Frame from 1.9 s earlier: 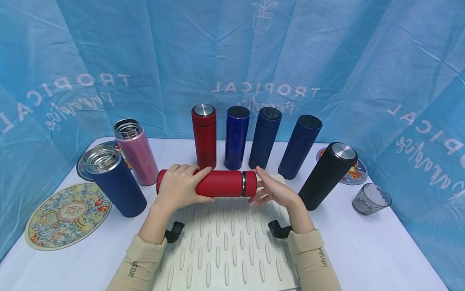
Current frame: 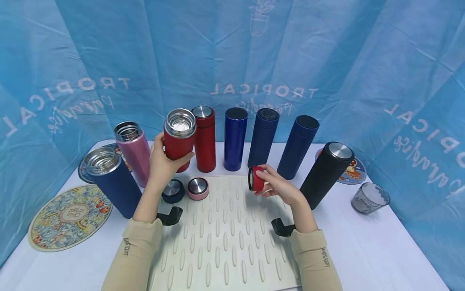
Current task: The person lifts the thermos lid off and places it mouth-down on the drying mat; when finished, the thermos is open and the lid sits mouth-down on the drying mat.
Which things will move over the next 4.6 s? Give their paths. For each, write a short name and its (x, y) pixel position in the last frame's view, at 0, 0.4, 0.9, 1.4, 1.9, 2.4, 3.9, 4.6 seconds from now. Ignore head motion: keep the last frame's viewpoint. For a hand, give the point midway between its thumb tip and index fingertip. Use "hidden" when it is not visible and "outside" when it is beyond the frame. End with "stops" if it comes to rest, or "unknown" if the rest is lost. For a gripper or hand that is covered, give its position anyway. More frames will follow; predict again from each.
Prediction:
red thermos body: (179, 142) (174, 149) (175, 151) (172, 145) stops
red lid with steel top: (256, 179) (256, 179) (255, 181) (254, 181) (246, 181) (231, 181) (223, 188) (223, 188)
left hand: (176, 143) (171, 146) (171, 150) (168, 144) (165, 146) (165, 153) (165, 154) unknown
right hand: (251, 171) (251, 171) (250, 172) (249, 173) (240, 173) (223, 180) (214, 178) (238, 167)

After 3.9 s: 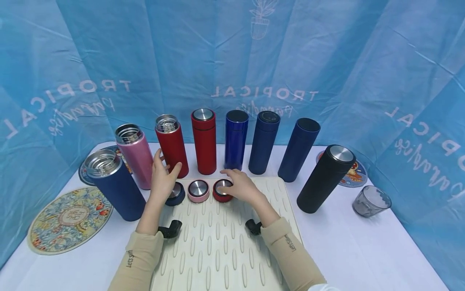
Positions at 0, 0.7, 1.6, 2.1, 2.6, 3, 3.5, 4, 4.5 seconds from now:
red thermos body: (206, 148) (206, 148) (206, 148) (206, 148) (206, 148) (205, 147) (205, 146) (199, 146) (204, 160)
red lid with steel top: (203, 118) (203, 118) (203, 118) (203, 118) (203, 118) (203, 118) (202, 115) (196, 114) (221, 139)
right hand: (214, 180) (238, 170) (262, 175) stops

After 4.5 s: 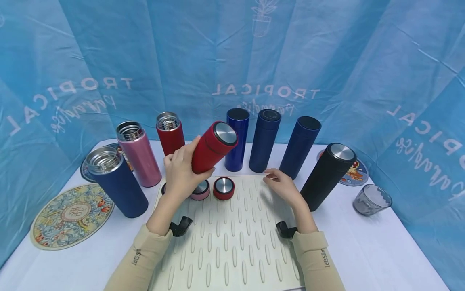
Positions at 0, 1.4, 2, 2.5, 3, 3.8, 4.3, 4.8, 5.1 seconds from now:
red thermos body: (204, 158) (202, 182) stops
red lid with steel top: (222, 137) (249, 182) stops
left hand: (202, 154) (216, 182) stops
right hand: (259, 175) (242, 172) (240, 175) (239, 179) (238, 184) (242, 173) (241, 177) (241, 181) (242, 173)

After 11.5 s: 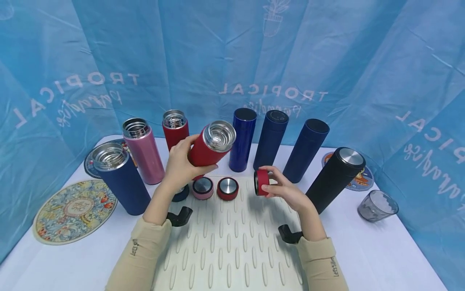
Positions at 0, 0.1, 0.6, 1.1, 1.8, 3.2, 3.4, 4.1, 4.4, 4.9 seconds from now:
red lid with steel top: (262, 183) (262, 183) (261, 183) (260, 184) (258, 185) (255, 184) (254, 186) (252, 189) stops
left hand: (205, 151) (203, 146) (205, 148) (206, 149) (206, 138) (193, 170) (190, 172) (186, 176) stops
right hand: (257, 177) (256, 177) (256, 177) (254, 177) (253, 178) (244, 182) (244, 184) (243, 186) (243, 186) (242, 152)

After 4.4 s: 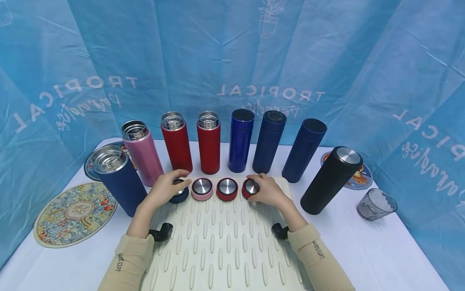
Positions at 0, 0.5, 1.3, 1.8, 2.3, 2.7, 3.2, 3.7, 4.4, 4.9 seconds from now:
glossy blue thermos: (240, 141) (240, 141) (240, 141) (240, 141) (240, 140) (242, 138) (246, 147) (243, 161) (251, 186) (246, 189)
left hand: (186, 177) (186, 178) (187, 178) (187, 178) (187, 178) (188, 178) (187, 178) (189, 173) (210, 165) (209, 171)
right hand: (242, 186) (240, 153) (239, 138) (237, 136) (237, 135) (238, 133) (241, 141) (236, 158) (230, 183) (226, 188)

